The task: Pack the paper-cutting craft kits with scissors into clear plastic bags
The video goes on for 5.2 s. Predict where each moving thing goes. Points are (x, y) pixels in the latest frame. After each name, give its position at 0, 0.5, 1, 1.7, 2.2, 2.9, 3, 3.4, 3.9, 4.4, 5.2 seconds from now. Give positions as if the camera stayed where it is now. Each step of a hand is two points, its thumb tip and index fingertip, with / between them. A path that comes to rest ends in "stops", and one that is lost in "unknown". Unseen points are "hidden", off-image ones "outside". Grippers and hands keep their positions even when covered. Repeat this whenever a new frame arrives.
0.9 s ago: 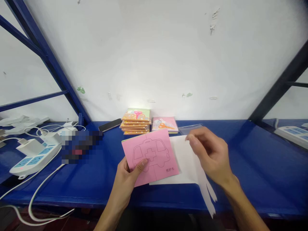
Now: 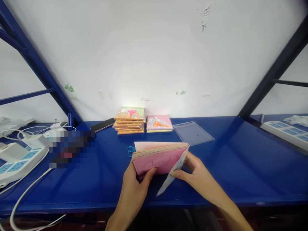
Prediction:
pink craft paper stack with printed cover: (160, 160) (163, 161) (164, 164) (170, 165) (155, 156) (154, 152) (155, 152) (159, 152) (164, 150) (160, 155) (158, 159)
clear plastic bag: (193, 133) (193, 133) (193, 133) (215, 167) (223, 171) (206, 165) (205, 165) (200, 166) (201, 167) stops
left hand: (153, 165)/(148, 154) (161, 168)/(155, 157) (161, 165)/(159, 159) (170, 170)/(163, 163) (157, 157)/(150, 153) (156, 151)/(150, 148) (156, 150)/(151, 147) (159, 150)/(155, 144) (163, 148)/(160, 142) (161, 152)/(157, 149) (158, 155)/(158, 152)
right hand: (170, 172)/(168, 153) (169, 166)/(166, 158) (207, 132)/(215, 140) (228, 138)/(223, 139) (234, 139)/(231, 140) (218, 140)/(213, 141) (215, 140)/(212, 142) (204, 145)/(202, 149) (200, 145)/(198, 147) stops

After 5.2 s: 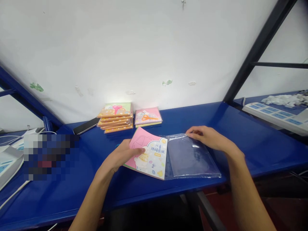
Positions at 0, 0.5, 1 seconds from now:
right hand: (188, 134)/(186, 137) (182, 134)/(191, 140) (171, 155)/(185, 155)

